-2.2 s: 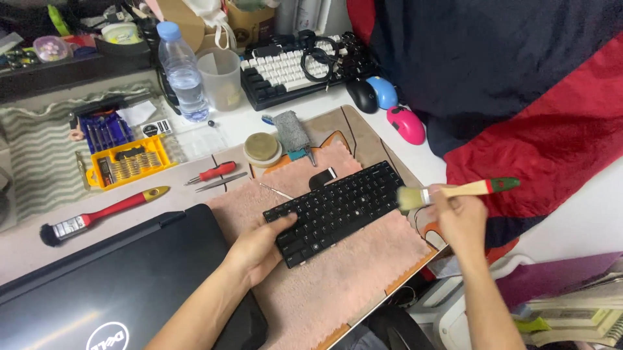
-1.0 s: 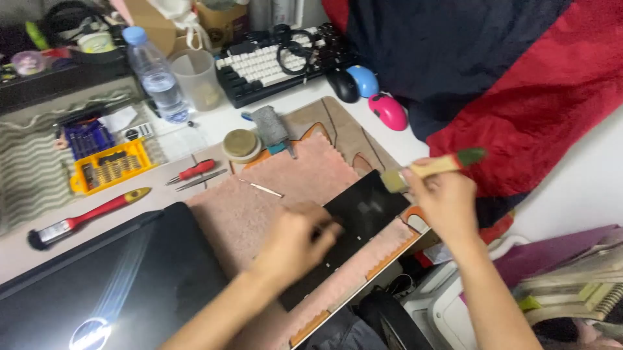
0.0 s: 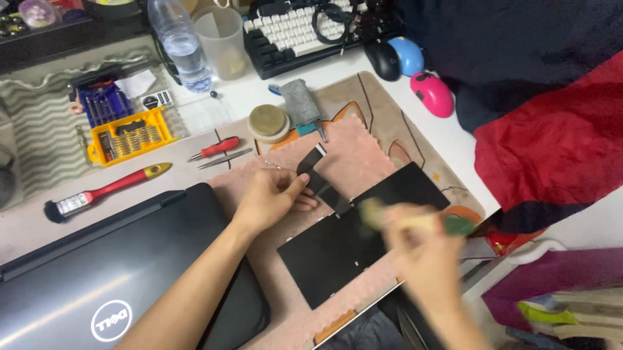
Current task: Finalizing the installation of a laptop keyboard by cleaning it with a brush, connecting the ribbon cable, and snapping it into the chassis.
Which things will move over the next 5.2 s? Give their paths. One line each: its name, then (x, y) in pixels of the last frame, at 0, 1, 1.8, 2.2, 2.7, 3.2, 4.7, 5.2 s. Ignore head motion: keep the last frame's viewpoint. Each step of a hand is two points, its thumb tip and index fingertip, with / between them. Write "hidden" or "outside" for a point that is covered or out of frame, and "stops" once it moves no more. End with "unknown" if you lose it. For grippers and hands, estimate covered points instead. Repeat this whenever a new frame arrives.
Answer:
wooden paintbrush with green-tipped handle: (417, 221) (478, 217) (443, 261) (419, 218) (433, 162) (409, 228) (351, 154) (357, 154)
left hand: (311, 182)/(312, 195) (312, 180)/(313, 196) (308, 179)/(310, 196) (315, 172)/(318, 171) (336, 182)/(340, 195) (392, 265)/(372, 272) (367, 233)/(345, 209) outside/(110, 348)
right hand: (386, 227)/(385, 224) (436, 213)/(441, 207) (413, 261)/(413, 252) (388, 216)/(385, 209) (400, 164)/(397, 152) (388, 233)/(372, 232) (346, 178)/(334, 164) (299, 228)/(290, 217)

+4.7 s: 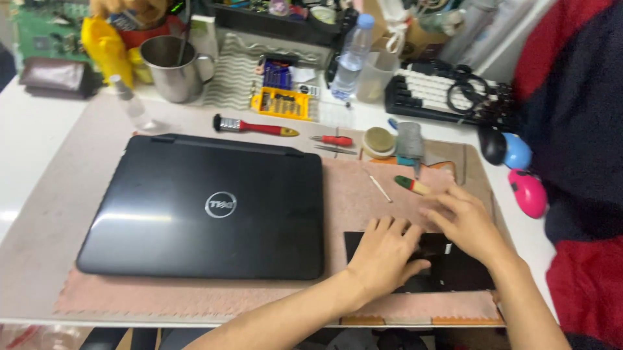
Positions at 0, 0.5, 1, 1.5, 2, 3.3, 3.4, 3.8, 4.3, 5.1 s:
black laptop keyboard with ribbon cable: (428, 262) (414, 263) (414, 263) (414, 263) (414, 263) (414, 263) (414, 263) (414, 263) (421, 268) (439, 271)
black Dell laptop: (212, 208) (212, 208) (232, 208) (228, 213) (226, 217) (210, 177) (211, 173) (219, 171) (218, 179) (218, 179)
left hand: (425, 265)/(416, 235) (239, 236)/(237, 215) (78, 195)/(99, 167) (33, 225)/(88, 183) (76, 261)/(76, 219) (180, 314)/(185, 294) (181, 313)/(189, 292) (211, 277)/(212, 259) (342, 267)/(350, 225) (324, 303)/(331, 283)
right hand: (424, 215)/(419, 199) (375, 225)/(369, 216) (314, 199)/(327, 174) (310, 199)/(327, 166) (235, 295)/(230, 266) (221, 22)/(224, 14) (215, 18)/(216, 13) (300, 101)/(292, 94) (441, 260)/(425, 235) (451, 266)/(460, 257)

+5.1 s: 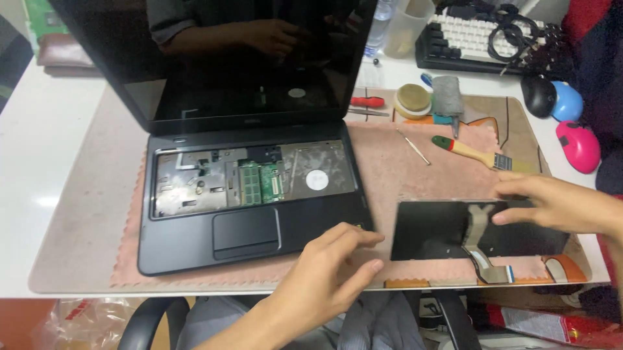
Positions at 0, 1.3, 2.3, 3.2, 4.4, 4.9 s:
black laptop keyboard with ribbon cable: (482, 229) (265, 239) (250, 140) (260, 126) (266, 131) (266, 130)
left hand: (378, 263)/(382, 244) (205, 236)/(238, 224) (245, 186)/(242, 160) (249, 172)/(240, 143) (256, 177)/(236, 141) (258, 178)/(238, 142)
right hand: (495, 224)/(503, 215) (307, 252)/(298, 247) (260, 138)/(247, 122) (290, 146)/(280, 144) (292, 177)/(280, 175) (293, 179)/(281, 180)

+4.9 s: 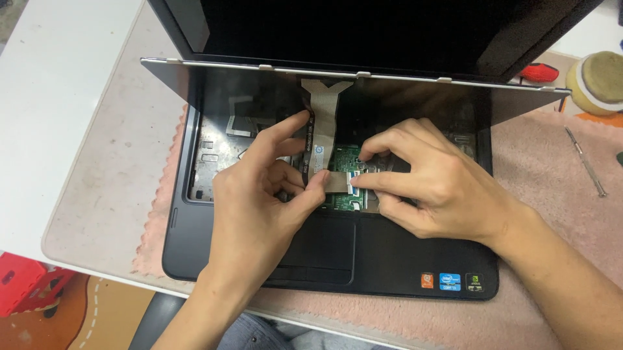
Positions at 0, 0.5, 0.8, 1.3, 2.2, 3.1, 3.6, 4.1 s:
black laptop keyboard with ribbon cable: (352, 103) (351, 93) (351, 90) (350, 85) (348, 99) (341, 92) (343, 90) (336, 93)
left hand: (324, 178)/(305, 117) (325, 177)/(304, 113) (327, 177)/(304, 113) (328, 178)/(301, 114) (329, 178)/(301, 118) (321, 178)/(286, 108) stops
right hand: (375, 187)/(356, 184) (364, 175)/(343, 167) (362, 173)/(350, 168) (355, 175)/(346, 166) (361, 176)/(361, 180) (351, 176)/(367, 174) (351, 175)/(370, 177) (364, 162)/(364, 160)

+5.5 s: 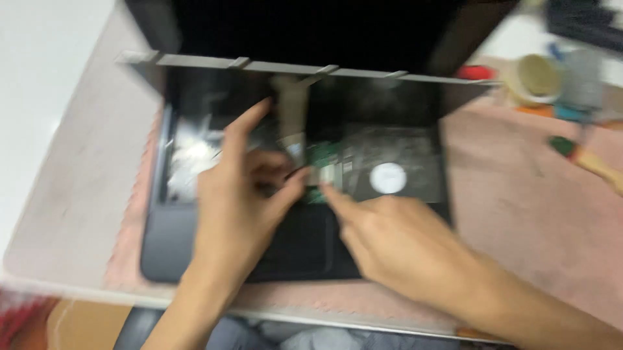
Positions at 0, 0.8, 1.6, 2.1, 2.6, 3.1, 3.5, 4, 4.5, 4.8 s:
black laptop keyboard with ribbon cable: (310, 95) (272, 80) (286, 113) (298, 138) (308, 157) (312, 168) (314, 179) (301, 179) (305, 171) (304, 171)
left hand: (304, 179)/(266, 110) (232, 118)/(217, 92) (254, 133)/(248, 134) (233, 144)/(271, 152) (125, 141)/(253, 162) (154, 166)/(148, 128) (165, 174)/(132, 96) (129, 152)/(150, 110) (172, 150)/(184, 130) (167, 143)/(185, 131)
right hand: (344, 229)/(318, 182) outside outside/(622, 250) outside/(618, 219) (441, 131)/(421, 129) (435, 159)/(445, 97) (440, 153)/(451, 105) (420, 151)/(434, 118) (407, 144)/(412, 124) (409, 143)/(413, 125)

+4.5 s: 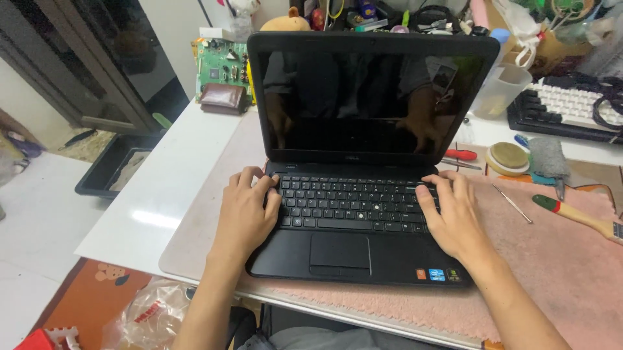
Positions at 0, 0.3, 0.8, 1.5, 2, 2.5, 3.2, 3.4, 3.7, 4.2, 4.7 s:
left hand: (272, 191)/(277, 183) (269, 188)/(276, 184) (318, 206)/(317, 184) (340, 215)/(327, 184) (340, 214)/(329, 184) (379, 221)/(368, 186) (390, 211)/(374, 187) (405, 222)/(387, 189) (391, 216)/(376, 184) (316, 196)/(291, 169) (337, 253)/(333, 205)
right hand: (419, 189)/(423, 181) (420, 187)/(424, 180) (422, 186)/(425, 180) (422, 188)/(425, 180) (363, 211)/(363, 189) (398, 209)/(389, 187) (410, 212)/(410, 186) (405, 216)/(414, 188) (399, 211)/(407, 183) (404, 224)/(408, 195) (347, 259)/(343, 215)

